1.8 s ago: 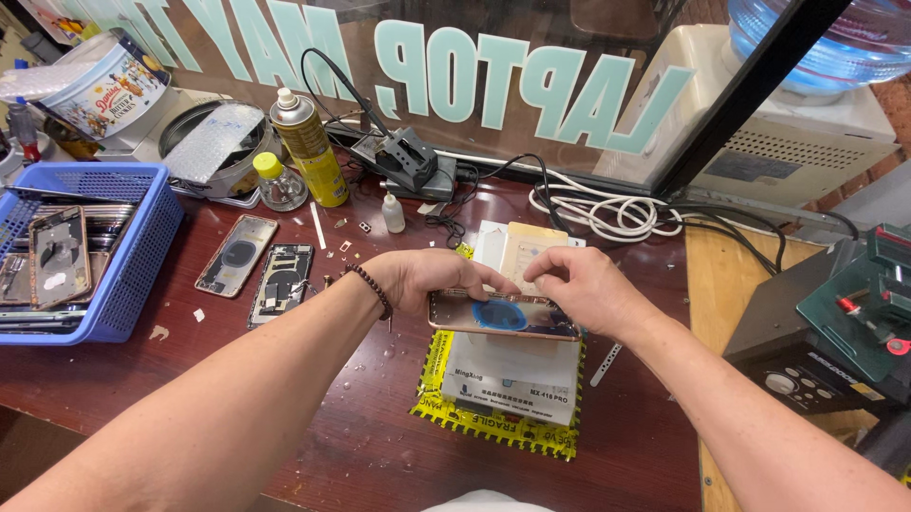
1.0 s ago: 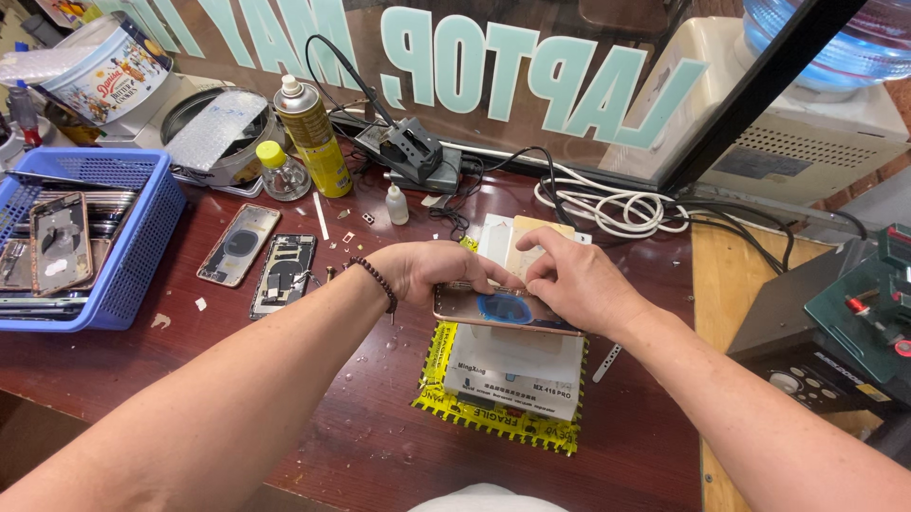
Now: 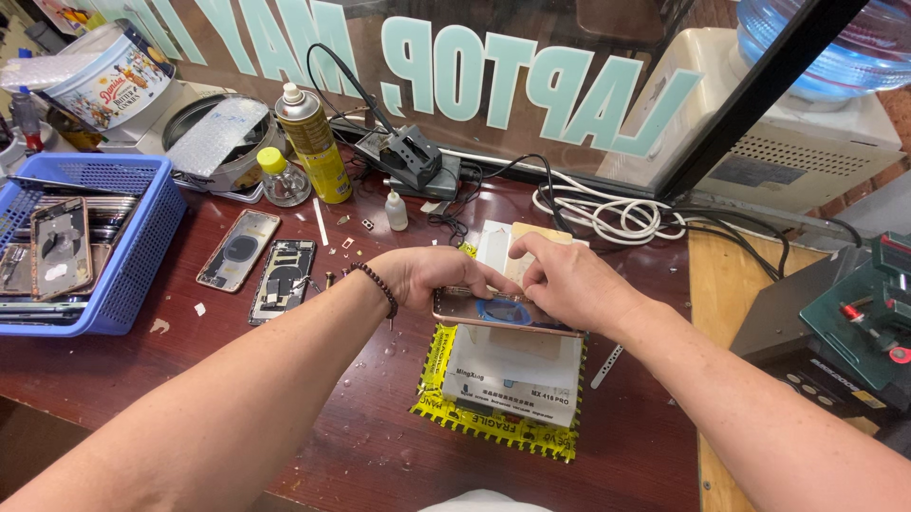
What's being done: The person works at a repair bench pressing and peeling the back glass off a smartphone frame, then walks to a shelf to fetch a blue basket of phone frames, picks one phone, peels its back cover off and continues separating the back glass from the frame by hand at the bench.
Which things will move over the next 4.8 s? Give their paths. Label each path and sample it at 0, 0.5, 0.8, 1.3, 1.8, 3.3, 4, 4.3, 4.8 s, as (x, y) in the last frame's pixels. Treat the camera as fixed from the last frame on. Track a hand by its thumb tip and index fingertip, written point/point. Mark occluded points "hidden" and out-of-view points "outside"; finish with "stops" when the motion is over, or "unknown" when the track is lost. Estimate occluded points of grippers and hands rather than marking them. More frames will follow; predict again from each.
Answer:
right hand: (534, 287)/(517, 255) (531, 288)/(522, 265) (528, 288)/(521, 270) (524, 290)/(521, 277) (532, 289)/(522, 266) (533, 284)/(527, 268) (531, 292)/(534, 275) (529, 291)/(531, 274) (519, 291)/(524, 280)

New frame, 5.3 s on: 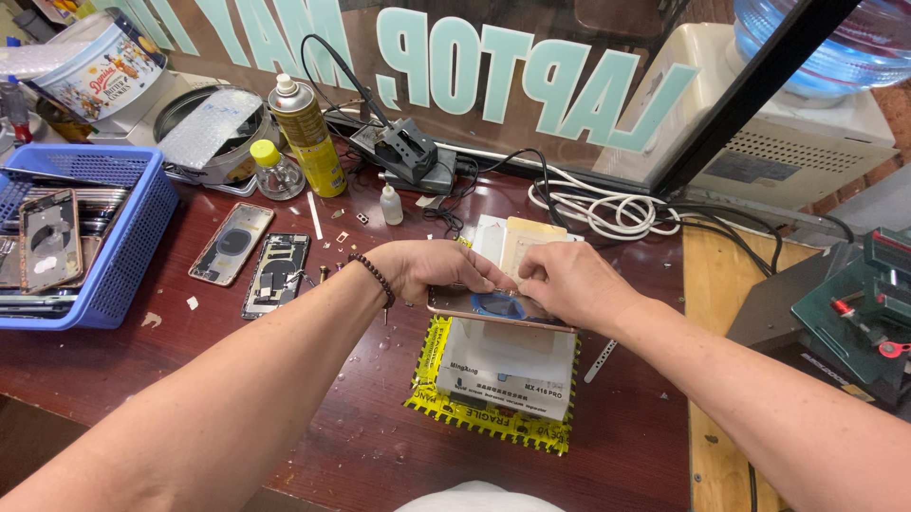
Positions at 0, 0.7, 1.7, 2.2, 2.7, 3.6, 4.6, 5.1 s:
right hand: (526, 285)/(527, 275) (525, 286)/(529, 288) (521, 290)/(528, 287) (530, 284)/(534, 290) (534, 287)/(539, 287) (529, 289)/(537, 291) (529, 292)/(531, 291) (596, 247)/(596, 242)

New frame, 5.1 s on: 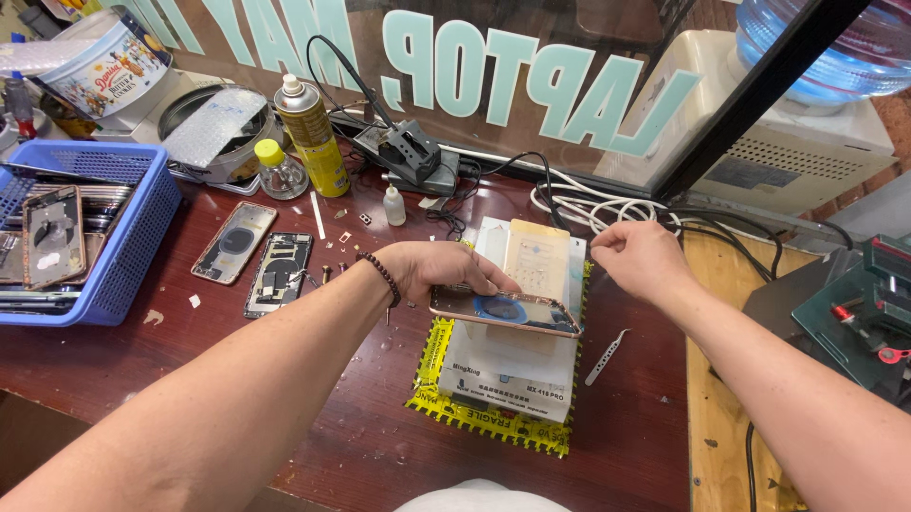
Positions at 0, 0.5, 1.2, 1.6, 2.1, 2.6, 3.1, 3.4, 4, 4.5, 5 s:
curved metal tweezers: (605, 358) (607, 358) (570, 290) (563, 293) (573, 286) (583, 278) (561, 296) stops
left hand: (494, 293)/(514, 298) (491, 297)/(512, 299) (490, 297)/(510, 298) (486, 297)/(512, 297) (487, 293)/(511, 294) (495, 290)/(525, 281) (490, 293)/(512, 293) stops
right hand: (598, 251)/(598, 247) (601, 349)/(612, 364) (550, 296)/(544, 290) (546, 301)/(541, 293) (560, 289)/(564, 284) (560, 279)/(556, 275) (544, 299)/(541, 293) (538, 296)/(532, 286) stops

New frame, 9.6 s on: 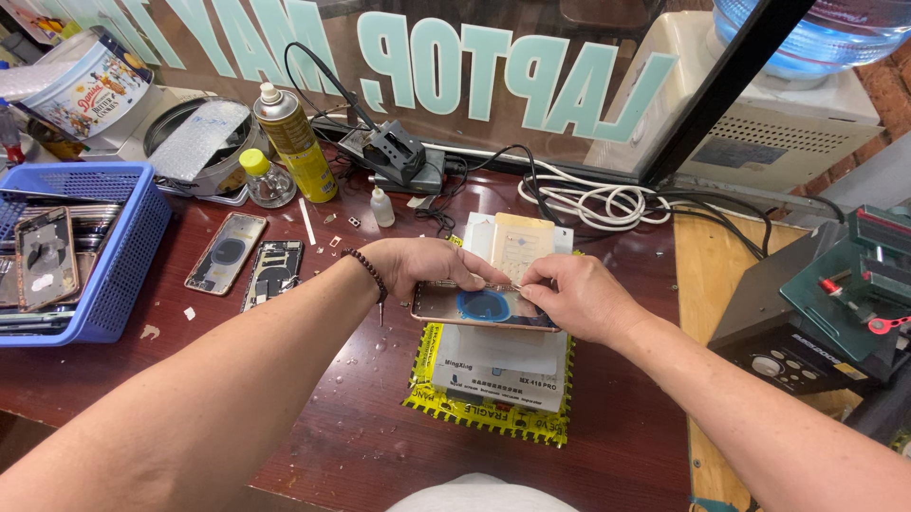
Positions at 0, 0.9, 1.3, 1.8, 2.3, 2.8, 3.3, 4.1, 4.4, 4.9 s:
rose-gold phone frame with blue ring: (488, 306) (488, 306) (494, 306) (512, 312) (514, 307) (491, 298) (489, 308) (478, 319) stops
curved metal tweezers: (544, 284) (541, 286) (583, 262) (585, 253) (587, 250) (559, 275) (553, 286) (549, 288) hidden hidden
left hand: (482, 288)/(505, 286) (481, 288)/(505, 286) (486, 282)/(513, 270) (503, 281)/(530, 264) (503, 276)/(534, 265) (479, 297)/(511, 302) (478, 303)/(508, 306) (479, 299)/(504, 300) (482, 296)/(508, 299) (482, 293)/(508, 291)
right hand: (527, 290)/(526, 290) (530, 292)/(529, 292) (547, 264)/(550, 252) (543, 268)/(547, 268) (553, 263)/(547, 259) (535, 290)/(528, 285) (529, 305)/(531, 302) (537, 305)/(533, 300) (541, 301)/(535, 294) (536, 295)/(539, 294)

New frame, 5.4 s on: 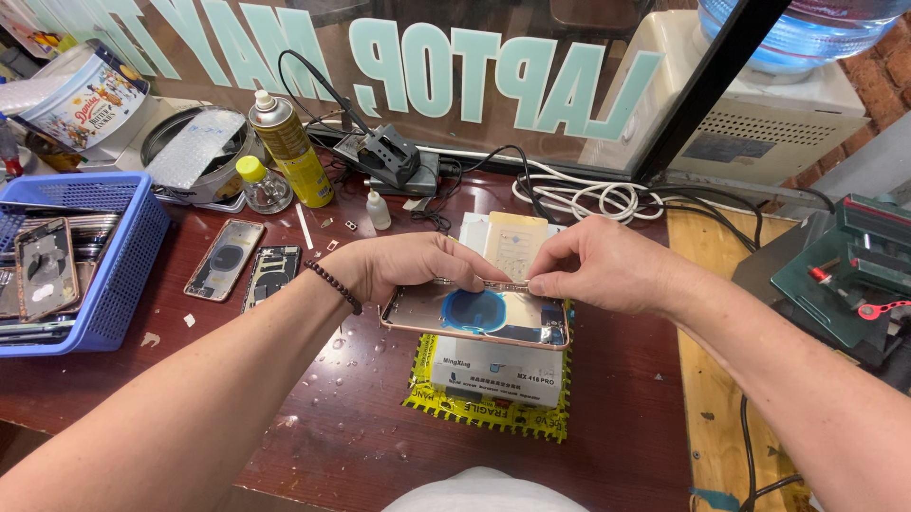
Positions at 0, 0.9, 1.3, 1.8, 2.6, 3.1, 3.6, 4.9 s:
rose-gold phone frame with blue ring: (474, 313) (491, 302) (512, 287) (516, 284) (497, 307) (485, 310) (478, 303) (477, 300)
curved metal tweezers: hidden (575, 253) (621, 278) (618, 273) (599, 306) (566, 271) (534, 284) (532, 282)
left hand: (476, 288)/(504, 285) (488, 275)/(513, 269) (495, 259)/(518, 230) (496, 255)/(522, 235) (487, 275)/(505, 266) (484, 296)/(500, 290) stops
right hand: (533, 289)/(536, 289) (547, 271)/(541, 267) (587, 242)/(571, 250) (582, 237)/(572, 238) (563, 273)/(556, 279) (548, 266)/(538, 254) (528, 298)/(518, 290) (522, 296)/(517, 291)

